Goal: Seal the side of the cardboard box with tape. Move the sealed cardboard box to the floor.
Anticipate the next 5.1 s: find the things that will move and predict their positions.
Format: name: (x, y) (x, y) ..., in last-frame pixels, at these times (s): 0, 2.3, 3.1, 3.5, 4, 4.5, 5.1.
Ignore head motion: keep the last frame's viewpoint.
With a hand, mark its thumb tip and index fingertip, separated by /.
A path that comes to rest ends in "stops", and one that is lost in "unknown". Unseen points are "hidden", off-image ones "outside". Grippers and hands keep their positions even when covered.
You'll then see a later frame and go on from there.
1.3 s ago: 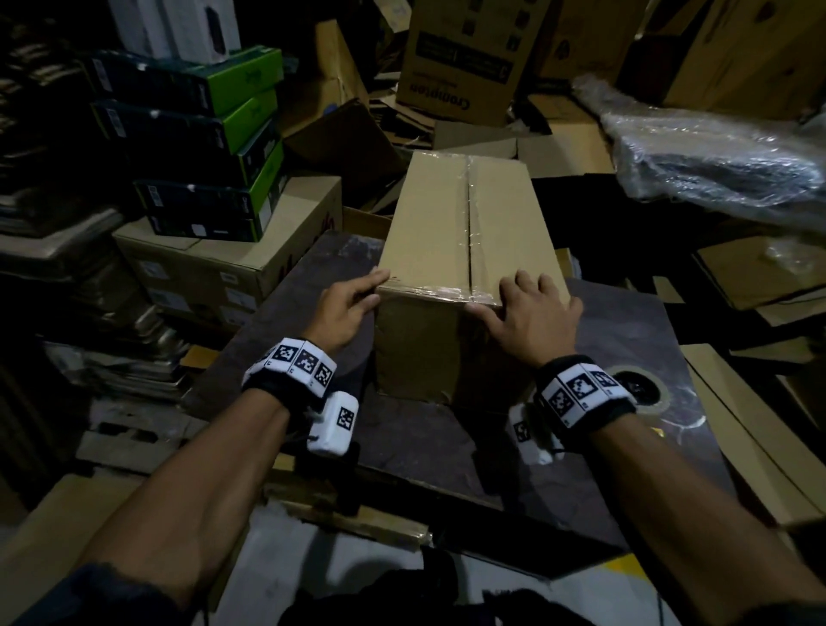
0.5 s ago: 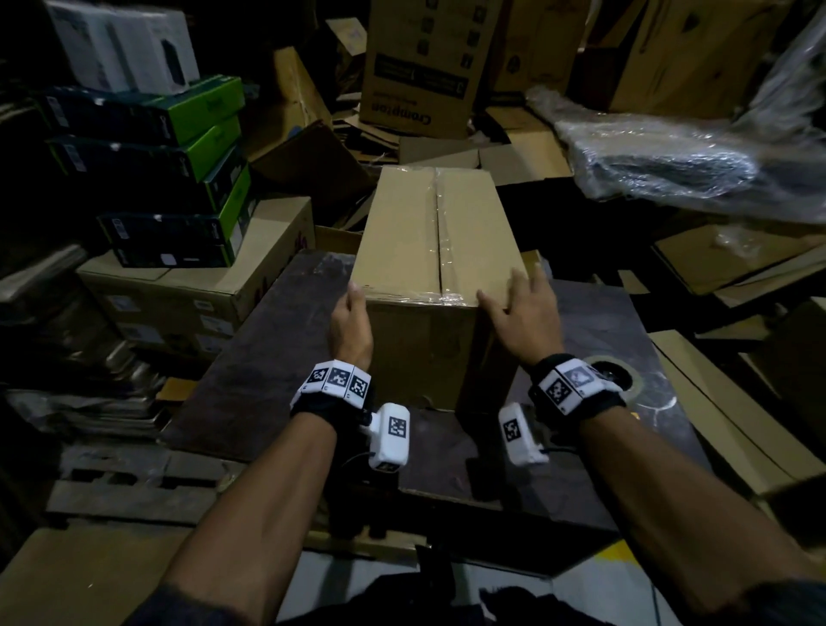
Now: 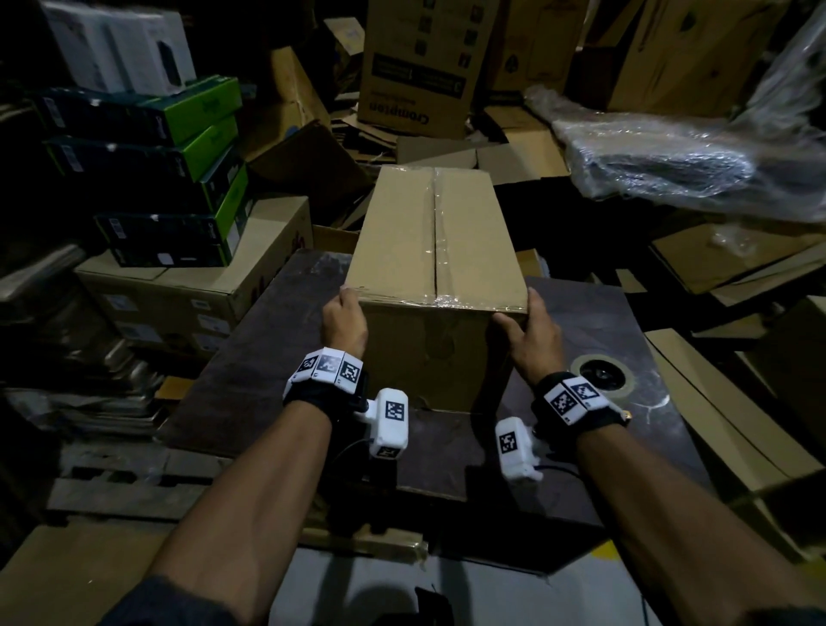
cardboard box with shiny taped edges: (435, 275) (432, 259) (275, 542) outside outside (24, 592) (66, 541)
left hand: (344, 284)/(357, 298) (384, 215)/(346, 199) (139, 564)/outside outside outside outside (34, 578)/outside
right hand: (497, 312)/(521, 288) (473, 236)/(485, 229) (319, 448)/(323, 347) outside/(206, 511) outside/(142, 571) (39, 545)/(57, 509) (85, 518)/(91, 475)

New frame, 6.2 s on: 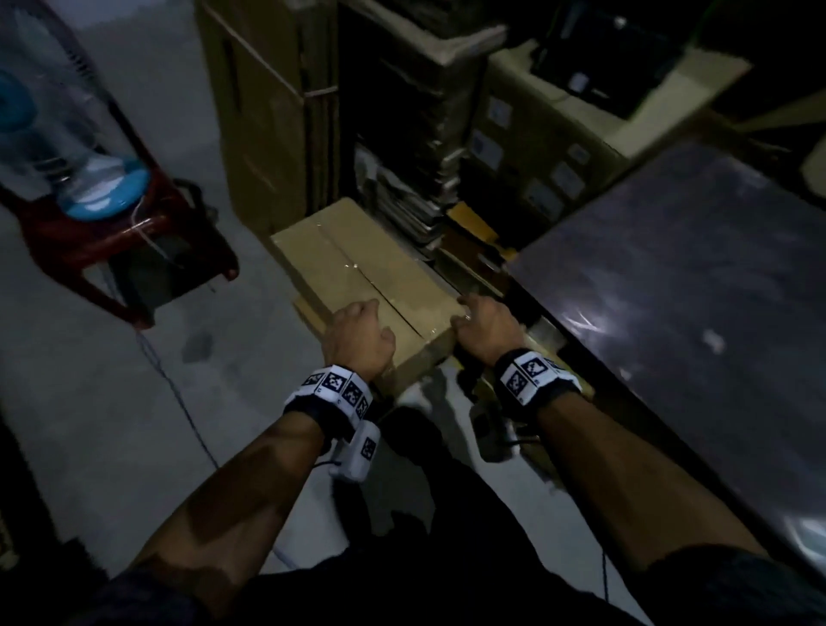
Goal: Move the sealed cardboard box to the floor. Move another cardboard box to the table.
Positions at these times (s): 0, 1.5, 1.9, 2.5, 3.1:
left hand: (385, 325)/(371, 302) outside outside outside outside
right hand: (452, 313)/(457, 297) outside outside outside outside

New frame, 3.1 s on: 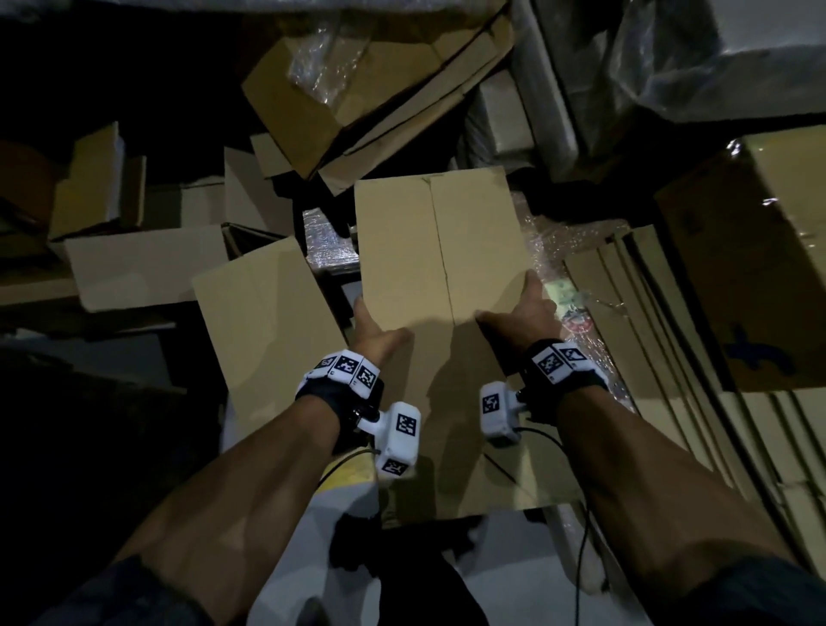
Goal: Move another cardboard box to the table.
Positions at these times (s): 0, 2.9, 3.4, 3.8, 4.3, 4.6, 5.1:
plain brown cardboard box: (452, 329) hidden hidden outside outside outside outside

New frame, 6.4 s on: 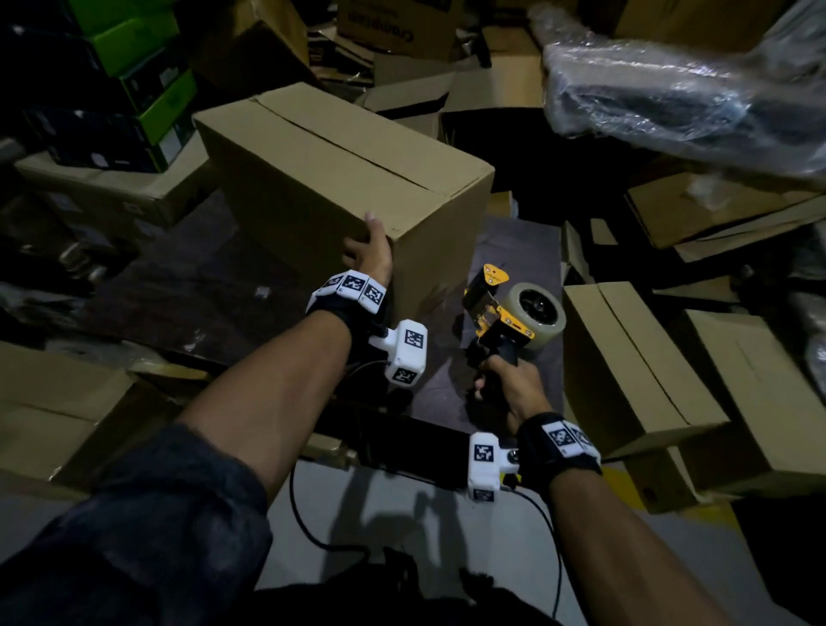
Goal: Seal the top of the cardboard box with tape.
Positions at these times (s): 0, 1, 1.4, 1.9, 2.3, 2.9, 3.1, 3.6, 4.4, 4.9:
plain brown cardboard box: (348, 200) (342, 184) stops
yellow tape dispenser with clear tape roll: (512, 320) (390, 328) (365, 318) (373, 226) (411, 173) (418, 167) (425, 168) (452, 177) (459, 167) (527, 179)
left hand: (370, 212)/(347, 239) (351, 303)/(364, 320) (298, 296)/(312, 304) (304, 220)/(335, 258) (336, 207)/(353, 214) (358, 193)/(374, 191) (363, 208)/(358, 174) (370, 199)/(372, 208) (384, 222)/(389, 221) (327, 254)/(334, 250)
right hand: (486, 369)/(487, 367) (386, 419)/(409, 392) (355, 393)/(374, 370) (381, 310)/(399, 299) (419, 269)/(427, 268) (419, 259)/(428, 258) (420, 257)/(431, 259) (449, 270)/(452, 266) (461, 247)/(473, 258) (510, 251)/(516, 257)

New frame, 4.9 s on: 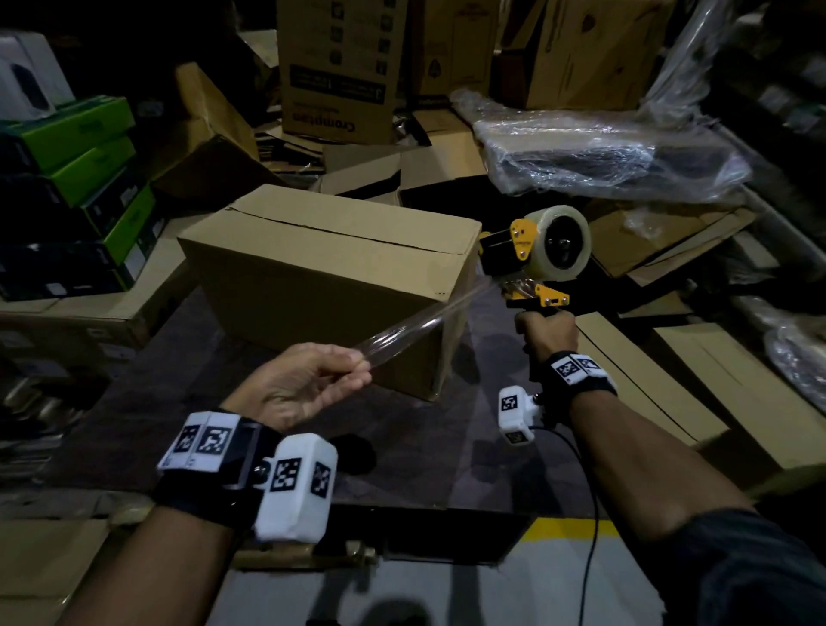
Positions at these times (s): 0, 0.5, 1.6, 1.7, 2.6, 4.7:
yellow tape dispenser with clear tape roll: (537, 261) (531, 240) (356, 143) (349, 130) (327, 141) (318, 167)
left hand: (356, 363)/(363, 358) (301, 347)/(306, 347) (177, 192)/(173, 194) (189, 179)/(185, 186) (218, 205)/(214, 212) (232, 214)/(234, 216)
right hand: (520, 321)/(524, 323) (511, 298)/(517, 300) (374, 202)/(385, 197) (363, 186)/(376, 183) (342, 183)/(360, 180) (340, 196)/(365, 185)

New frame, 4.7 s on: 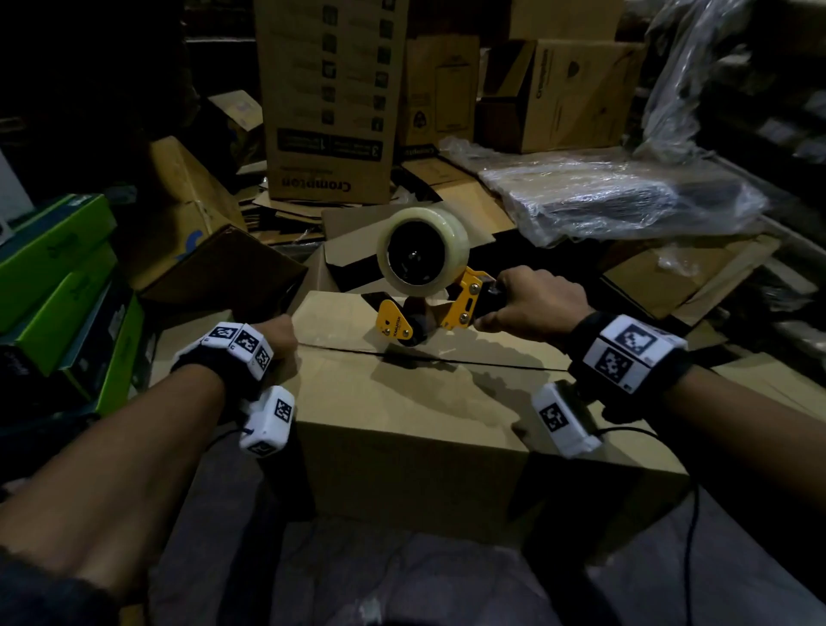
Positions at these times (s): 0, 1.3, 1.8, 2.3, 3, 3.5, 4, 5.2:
plain brown cardboard box: (445, 413) (445, 413) (445, 413) (445, 413) (445, 408) (436, 406) (431, 397) (452, 408)
yellow tape dispenser with clear tape roll: (429, 281) (479, 289) (605, 297) (611, 302) (621, 295) (609, 300) (572, 339) (620, 382)
right hand: (471, 320)/(496, 298) (531, 321)/(530, 296) (663, 341)/(660, 310) (669, 348)/(664, 315) (667, 348)/(680, 329) (659, 351)/(660, 325) (610, 396)/(632, 380) (651, 466)/(666, 452)

